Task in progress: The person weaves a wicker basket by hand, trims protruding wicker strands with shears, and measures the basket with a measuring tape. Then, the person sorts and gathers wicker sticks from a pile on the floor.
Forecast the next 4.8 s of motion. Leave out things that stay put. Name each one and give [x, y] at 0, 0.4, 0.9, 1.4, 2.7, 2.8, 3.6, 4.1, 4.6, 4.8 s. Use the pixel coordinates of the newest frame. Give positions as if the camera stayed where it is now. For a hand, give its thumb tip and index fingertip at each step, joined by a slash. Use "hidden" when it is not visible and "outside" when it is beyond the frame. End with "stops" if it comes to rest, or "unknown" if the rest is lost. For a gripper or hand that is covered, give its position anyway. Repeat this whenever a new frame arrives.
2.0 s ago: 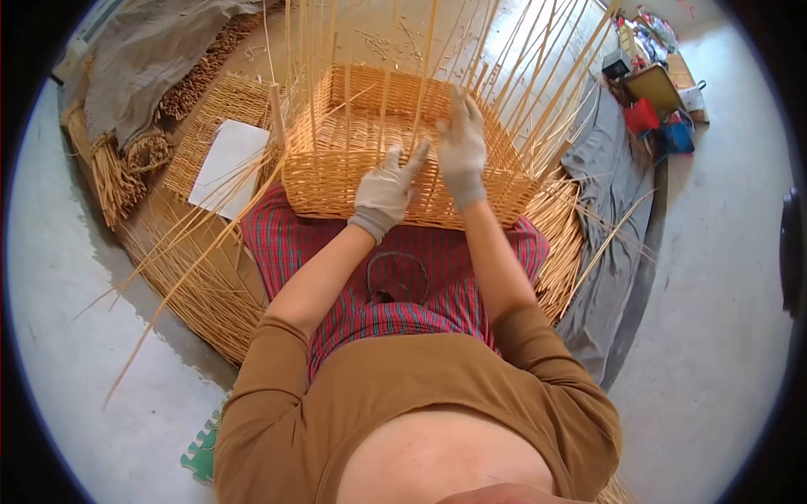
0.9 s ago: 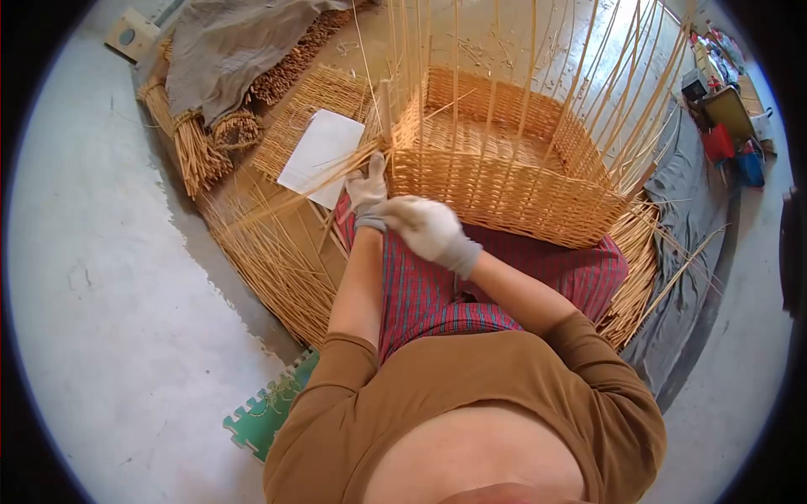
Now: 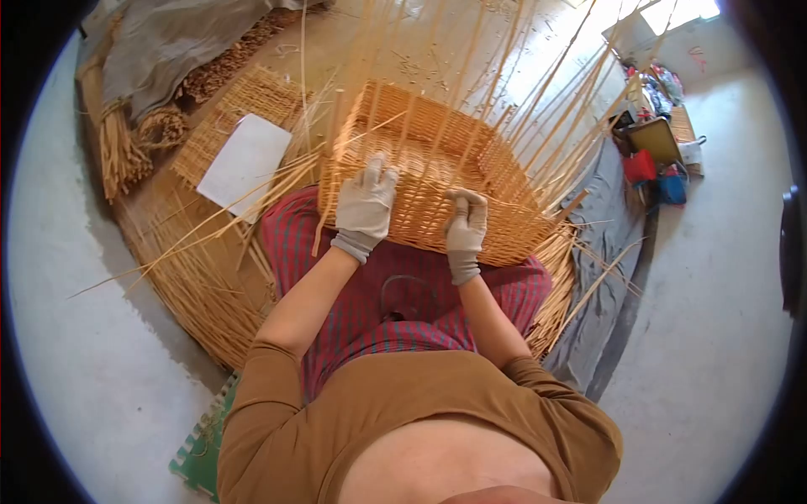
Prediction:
rectangular wicker basket: [431, 176] [437, 178] [433, 186] [410, 184] [432, 179] [437, 182] [445, 179] [444, 182] [441, 181] [436, 180]
left hand: [394, 190]/[404, 156] [440, 196]/[467, 171] [329, 184]/[312, 173] [342, 181]/[325, 131] [422, 193]/[434, 160] [455, 214]/[465, 177] [324, 185]/[320, 156] [331, 181]/[319, 155] [375, 203]/[380, 158] [377, 203]/[381, 158]
right hand: [461, 187]/[477, 169] [502, 202]/[513, 187] [407, 220]/[400, 212] [407, 184]/[398, 181] [481, 200]/[485, 194] [494, 164]/[502, 150] [350, 110]/[345, 110] [395, 159]/[380, 158] [397, 111]/[412, 61] [439, 163]/[437, 142]

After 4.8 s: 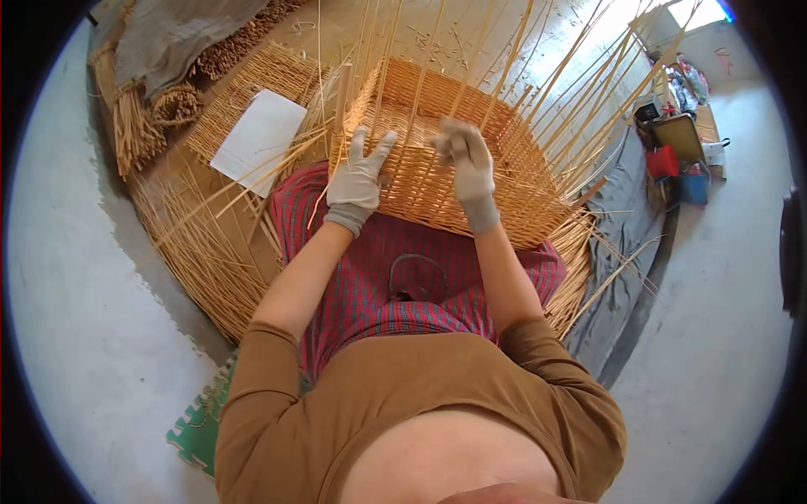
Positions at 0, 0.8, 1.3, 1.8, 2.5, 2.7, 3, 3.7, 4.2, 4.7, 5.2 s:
rectangular wicker basket: [448, 157] [431, 158] [427, 158] [422, 157] [422, 152] [423, 153] [435, 155] [437, 154] [421, 169] [417, 165] [417, 147]
left hand: [386, 179]/[391, 134] [324, 136]/[318, 132] [335, 148]/[325, 150] [328, 132]/[322, 115] [352, 127]/[351, 120] [349, 128]/[348, 121] [355, 133]/[354, 121] [411, 175]/[419, 136] [396, 169]/[415, 140] [349, 145]/[341, 125] [319, 121]/[323, 110]
right hand: [451, 140]/[449, 118] [352, 208]/[340, 198] [318, 211]/[321, 185] [353, 196]/[347, 189] [387, 17]/outside [398, 71]/[410, 35] [387, 143]/[403, 106] [460, 138]/[468, 123] [435, 180]/[438, 153] [315, 196]/[298, 183] [243, 133]/[232, 131]

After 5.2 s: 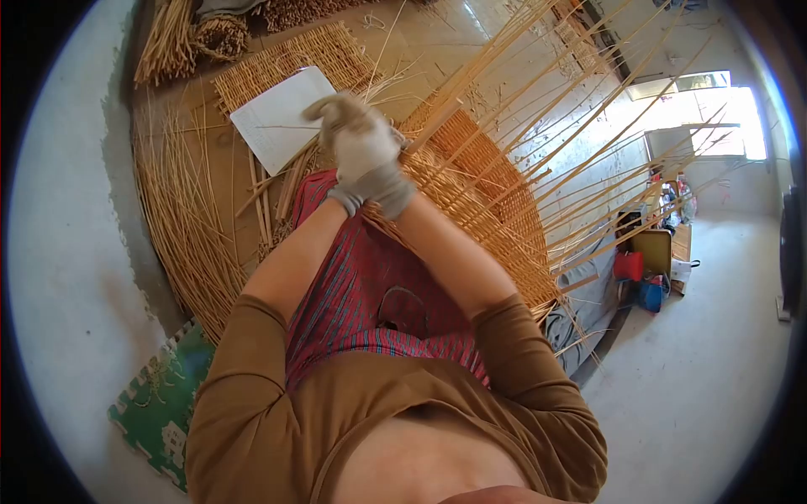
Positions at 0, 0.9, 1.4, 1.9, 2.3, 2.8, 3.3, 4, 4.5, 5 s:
rectangular wicker basket: [467, 202] [463, 214] [474, 214] [489, 215] [492, 218] [489, 219] [492, 225] [534, 265] [508, 239] [474, 243]
left hand: [387, 135]/[393, 125] [411, 178]/[415, 140] [440, 218]/[459, 180] [404, 195]/[394, 165] [414, 166]/[413, 142] [430, 157]/[419, 143] [419, 177]/[402, 169] [583, 323]/[590, 298] [444, 172]/[449, 138] [379, 190]/[367, 170]
right hand: [332, 114]/[321, 105] [391, 225]/[379, 219] [513, 189]/[509, 178] [407, 214]/[409, 193] [384, 220]/[377, 207] [482, 140]/[493, 119] [481, 296]/[484, 284] [504, 318]/[510, 304] [431, 260]/[430, 234] [401, 270]/[390, 266]

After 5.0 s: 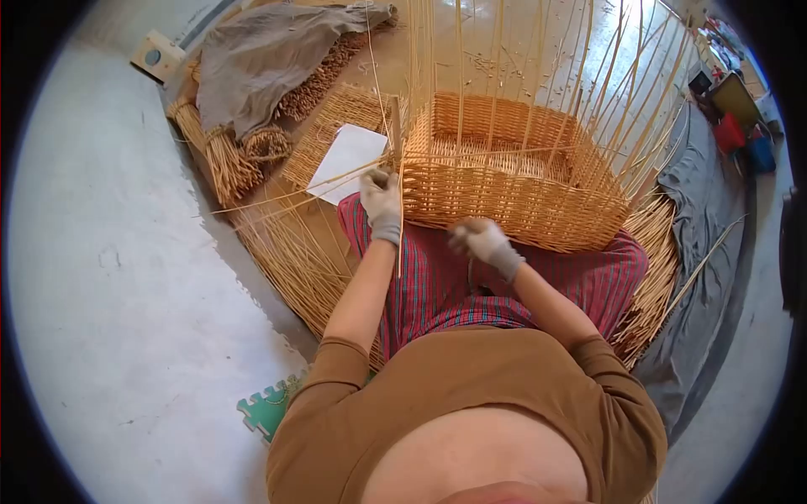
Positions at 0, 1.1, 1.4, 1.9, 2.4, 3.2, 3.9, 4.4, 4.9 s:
rectangular wicker basket: [509, 174] [514, 174] [513, 172] [498, 164] [492, 159] [494, 156] [503, 155] [495, 158] [491, 159]
left hand: [403, 176]/[385, 167] [482, 197]/[495, 160] [520, 194]/[536, 165] [404, 171]/[398, 164] [402, 174]/[385, 168] [422, 175]/[398, 160] [464, 179]/[474, 148] [430, 176]/[406, 166] [396, 177]/[381, 171]
right hand: [457, 228]/[451, 230] [516, 124]/[522, 99] [572, 189]/[576, 176] [543, 201]/[558, 177] [406, 220]/[395, 210] [499, 178]/[495, 163] [539, 162]/[555, 130] [520, 175]/[525, 147] [443, 182]/[439, 173]

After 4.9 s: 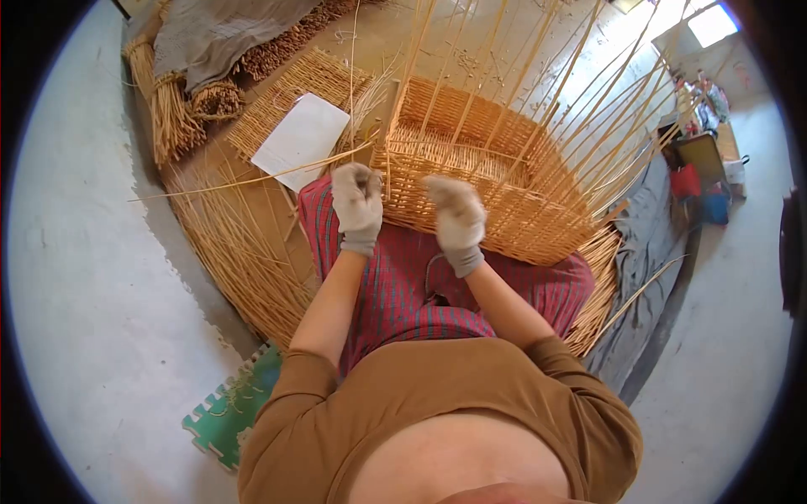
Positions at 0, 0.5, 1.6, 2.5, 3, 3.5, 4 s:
left hand: [373, 171]/[356, 161] [422, 192]/[431, 152] [391, 157]/[363, 124] [453, 188]/[465, 152] [383, 171]/[377, 146] [409, 184]/[418, 156] [423, 193]/[433, 159]
right hand: [440, 195]/[437, 184] [477, 111]/[516, 82] [414, 205]/[409, 194] [492, 135]/[497, 112] [495, 167]/[505, 141] [472, 163]/[457, 166] [509, 208]/[497, 179]

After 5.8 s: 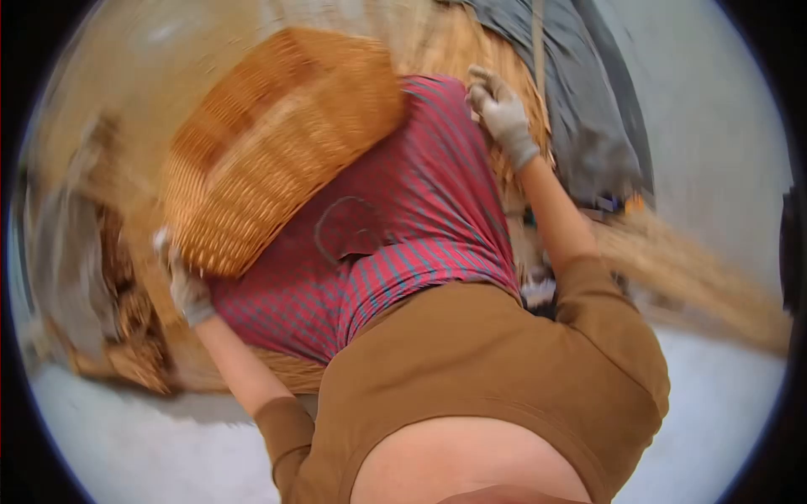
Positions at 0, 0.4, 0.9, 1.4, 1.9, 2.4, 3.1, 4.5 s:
rectangular wicker basket: [280, 145] [266, 159] [275, 145] [275, 145] [275, 145] [256, 163] [243, 191] [227, 207]
red-handled shears: hidden [483, 201] [478, 193] [471, 182] [460, 165] [186, 232] [169, 247] [204, 164]
left hand: [183, 252]/[167, 239] [195, 254]/[175, 280] [373, 235]/[365, 232] [382, 235]/[379, 231] [332, 223]/[328, 215] [201, 258]/[187, 258] [201, 254]/[178, 255] [314, 215]/[309, 205]
right hand: [475, 94]/[469, 81] [479, 206]/[482, 204] [445, 241]/[446, 236] [491, 211]/[495, 204] [467, 172]/[448, 144] [186, 242]/[216, 211] [166, 261]/[184, 202] [212, 146]/[186, 144]

